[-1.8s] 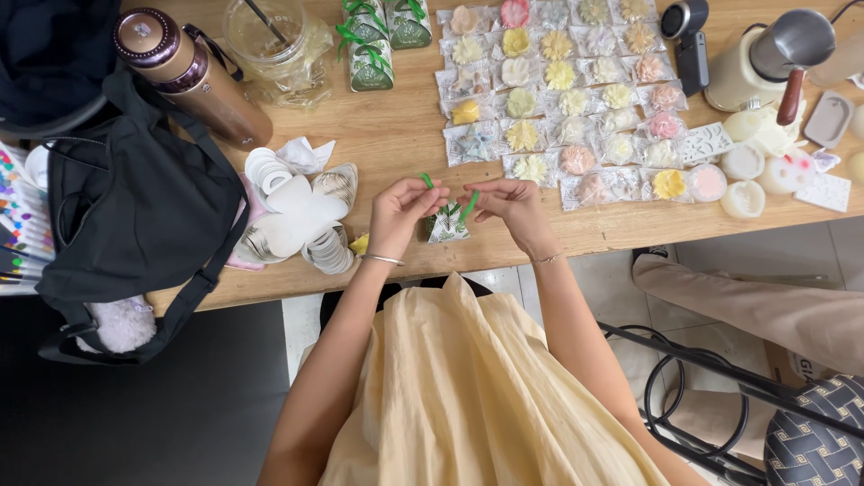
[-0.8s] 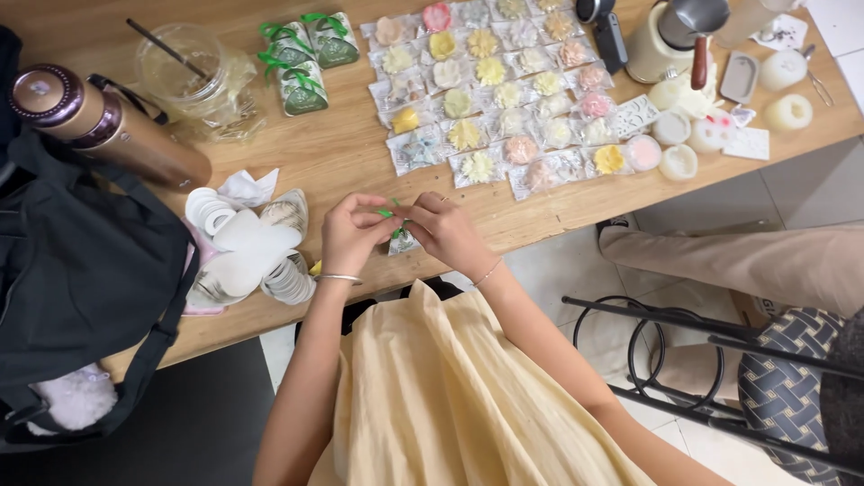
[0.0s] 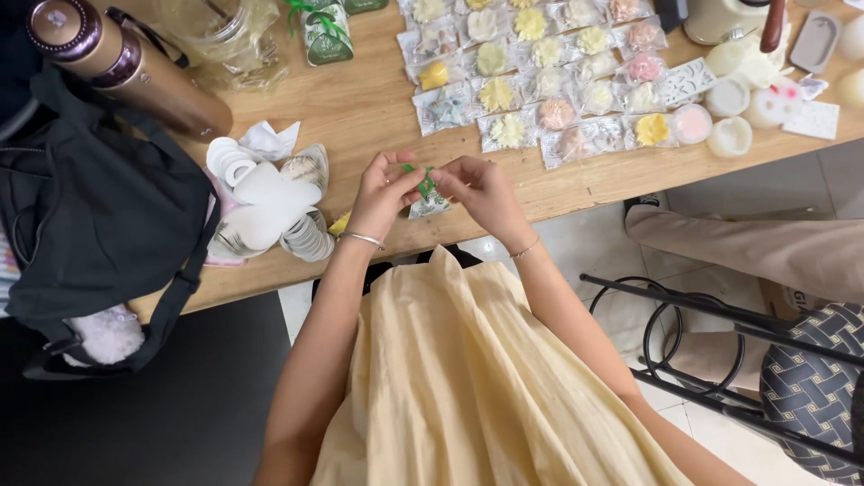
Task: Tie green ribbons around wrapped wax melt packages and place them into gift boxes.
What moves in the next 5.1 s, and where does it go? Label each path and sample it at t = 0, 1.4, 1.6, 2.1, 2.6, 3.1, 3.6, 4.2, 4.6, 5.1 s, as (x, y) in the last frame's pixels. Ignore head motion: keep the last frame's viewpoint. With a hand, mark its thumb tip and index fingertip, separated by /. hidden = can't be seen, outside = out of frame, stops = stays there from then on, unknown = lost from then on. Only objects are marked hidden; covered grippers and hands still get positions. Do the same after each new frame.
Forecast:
green ribbon: (424, 184) (428, 190) (426, 195) (423, 201) (423, 194) (427, 187) (424, 182) (425, 188) stops
left hand: (419, 173)/(411, 159) (381, 180)/(359, 158) (422, 203)/(413, 177) (402, 201)/(394, 203) (410, 191)/(415, 186) (421, 194)/(421, 187) stops
right hand: (439, 175)/(440, 178) (470, 184)/(484, 147) (430, 207)/(431, 182) (447, 205)/(449, 203) (434, 189)/(428, 187) (431, 191)/(431, 184) (428, 191)/(433, 176) (431, 185)/(429, 179) (425, 192)/(436, 180) (425, 195)/(432, 185)

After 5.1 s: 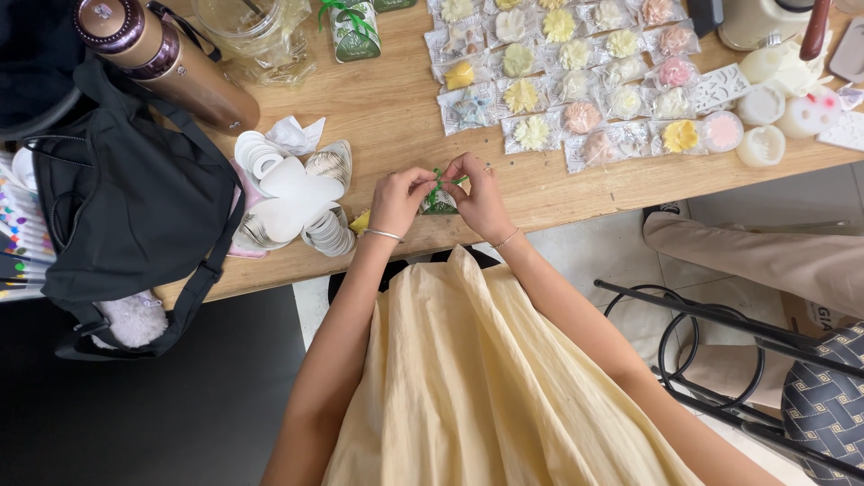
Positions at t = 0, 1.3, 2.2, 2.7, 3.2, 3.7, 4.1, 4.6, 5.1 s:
green and white patterned gift box: (437, 201) (438, 199) (439, 200) (436, 197) (420, 20) (408, 18) stops
green ribbon: (437, 182) (442, 193) (437, 195) (440, 184) (426, 10) (415, 1) (408, 3) stops
foldable patterned gift box with white inside: (296, 200) (296, 200) (296, 200) (296, 200) (296, 200) (296, 200) (296, 200) (296, 200) (283, 182)
left hand: (435, 183)/(433, 176) (435, 194)/(439, 190) (418, 210)/(413, 198) (433, 191)/(425, 182) (418, 10)/(413, 1) outside (402, 69)/(390, 32) (253, 203)/(220, 195) (238, 210)/(226, 210)
right hand: (443, 186)/(451, 176) (451, 190)/(450, 190) (462, 181)/(463, 180) (477, 187)/(477, 190) (473, 191)/(478, 191) (474, 184)/(479, 183) (471, 181)/(477, 179) (382, 159)/(384, 156) (299, 186)/(288, 163)

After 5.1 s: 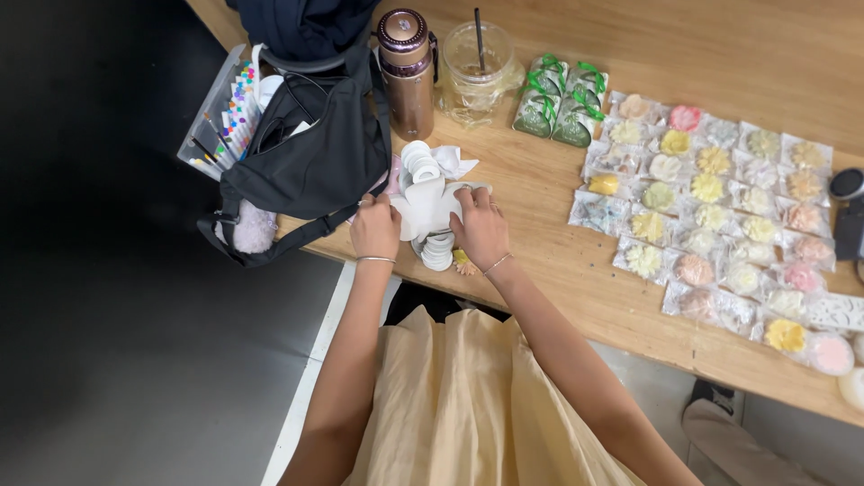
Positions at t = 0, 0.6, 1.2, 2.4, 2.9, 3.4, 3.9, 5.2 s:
foldable patterned gift box with white inside: (427, 209) (436, 209) (596, 288) (577, 292) (576, 290) (573, 293) (579, 288) (568, 283)
wrapped pale blue wax melt: (599, 213) (599, 213) (599, 213) (599, 213) (599, 213) (615, 241) (651, 233) (577, 282)
left hand: (394, 211)/(386, 207) (395, 191)/(392, 191) (539, 260)/(538, 249) (569, 297)/(576, 265) (580, 282)/(587, 268) (570, 288)/(581, 267) (568, 284)/(576, 274) (562, 302)/(575, 293)
right hand: (453, 218)/(457, 198) (470, 207)/(490, 192) (641, 294)/(658, 284) (649, 245)/(652, 235) (625, 238)/(640, 220) (615, 246)/(641, 226) (652, 243)/(673, 245) (585, 281)/(612, 266)

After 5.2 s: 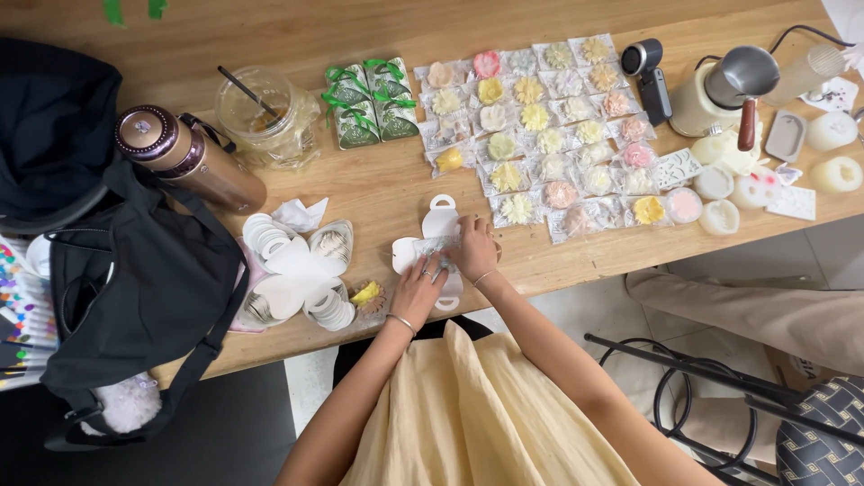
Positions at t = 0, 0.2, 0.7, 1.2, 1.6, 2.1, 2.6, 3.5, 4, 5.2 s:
foldable patterned gift box with white inside: (437, 257) (439, 256) (438, 260) (437, 261) (433, 261) (443, 259) (447, 262) (456, 259) (450, 257) (441, 250)
left hand: (434, 283)/(442, 269) (435, 282)/(440, 271) (442, 270)/(426, 261) (443, 267)/(428, 260) (414, 264)/(395, 238) (434, 259)/(432, 251) (445, 260)/(440, 252) (444, 258)/(436, 251) (443, 256)/(435, 249) (433, 255)/(426, 246)
right hand: (445, 251)/(460, 225) (447, 223)/(462, 192) (451, 245)/(448, 241) (448, 260)/(446, 249) (451, 253)/(446, 249) (449, 254)/(444, 247) (458, 256)/(454, 241) (493, 252)/(508, 230) (467, 260)/(472, 238) (442, 253)/(439, 249)

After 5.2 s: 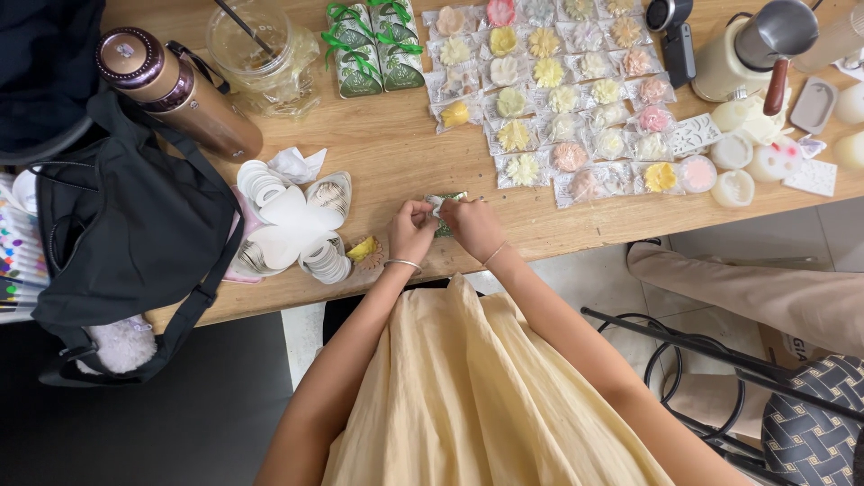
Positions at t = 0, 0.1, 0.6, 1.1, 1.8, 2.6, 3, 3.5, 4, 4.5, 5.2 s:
green ribbon: hidden hidden hidden hidden hidden (780, 119) (688, 80) (661, 117) (612, 123) outside outside
left hand: (435, 217)/(429, 207) (431, 211)/(427, 207) (429, 215)/(425, 212) (433, 127)/(429, 99) outside outside outside outside outside unknown
right hand: (444, 214)/(442, 210) (440, 213)/(439, 207) (440, 218)/(435, 212) (487, 141)/(492, 122) outside outside (718, 92)/(703, 99) (683, 124)/(670, 141) (625, 125)/(620, 119) outside outside

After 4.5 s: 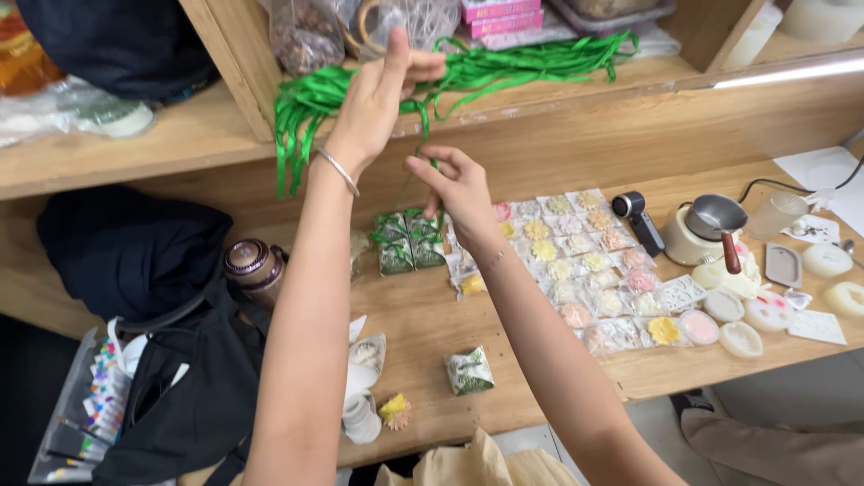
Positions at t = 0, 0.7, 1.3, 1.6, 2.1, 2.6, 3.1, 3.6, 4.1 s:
foldable patterned gift box with white inside: (470, 371) (470, 371) (470, 371) (470, 371) (470, 371) (470, 371) (470, 371) (470, 371) (452, 367)
green ribbon: (433, 169) (470, 111) (435, 128) (497, 124) (553, 71) (638, 9) (456, 326) (484, 354) (475, 393)
left hand: (389, 39)/(441, 59) (453, 92)/(451, 81) (426, 40)/(446, 62) (458, 86)/(456, 71) (433, 78)/(430, 80) (430, 76)/(424, 45) (462, 319)/(483, 312) (490, 377)/(491, 401) (453, 368)/(447, 361)
right hand: (416, 166)/(425, 152) (446, 140)/(457, 110) (431, 141)/(445, 93) (499, 103)/(491, 83) (550, 37)/(551, 16) outside (481, 351)/(482, 348) (484, 363)/(469, 365) (466, 368)/(469, 369)

